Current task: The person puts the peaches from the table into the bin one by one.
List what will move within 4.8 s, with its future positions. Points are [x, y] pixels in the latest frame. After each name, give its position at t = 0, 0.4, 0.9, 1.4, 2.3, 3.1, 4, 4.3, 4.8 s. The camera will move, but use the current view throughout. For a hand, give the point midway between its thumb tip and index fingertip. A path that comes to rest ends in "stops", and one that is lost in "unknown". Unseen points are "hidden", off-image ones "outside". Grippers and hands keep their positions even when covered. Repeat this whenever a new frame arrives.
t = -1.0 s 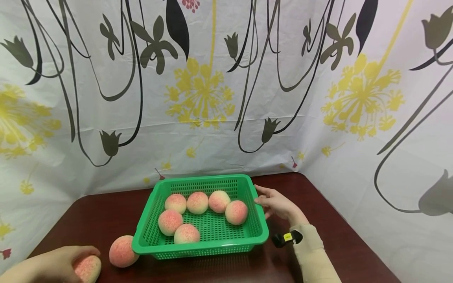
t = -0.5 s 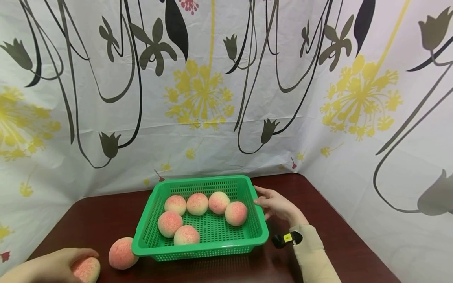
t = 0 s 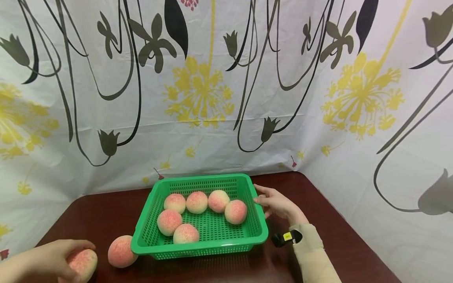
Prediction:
pink and yellow peach: [83, 265] [78, 259] [91, 237] [110, 225] [167, 199] [190, 199] [209, 221] [210, 224] [212, 228]
left hand: [89, 262] [88, 254] [98, 235] [118, 224] [176, 200] [200, 199] [219, 221] [221, 226] [224, 229]

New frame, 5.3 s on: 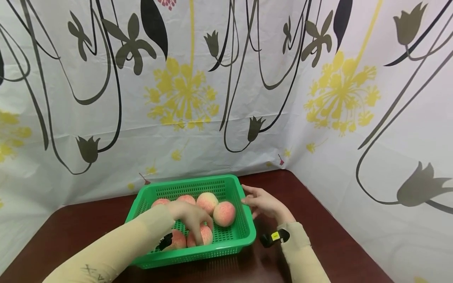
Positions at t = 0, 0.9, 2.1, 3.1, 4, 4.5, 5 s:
pink and yellow peach: [103, 265] [103, 265] [103, 265] [103, 265] [104, 263] [103, 263] [97, 253]
left hand: [212, 238] [211, 238] [160, 198] [114, 249] [115, 262] [116, 262] unknown

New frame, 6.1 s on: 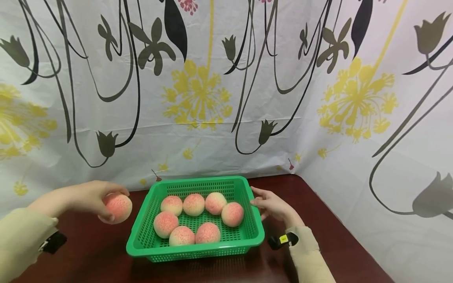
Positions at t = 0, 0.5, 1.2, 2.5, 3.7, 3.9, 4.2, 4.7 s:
pink and yellow peach: [116, 208] [135, 201] [167, 200] [223, 214] [238, 229] stops
left hand: [124, 210] [143, 201] [175, 201] [232, 213] [247, 229] [246, 231] [245, 231] [250, 233]

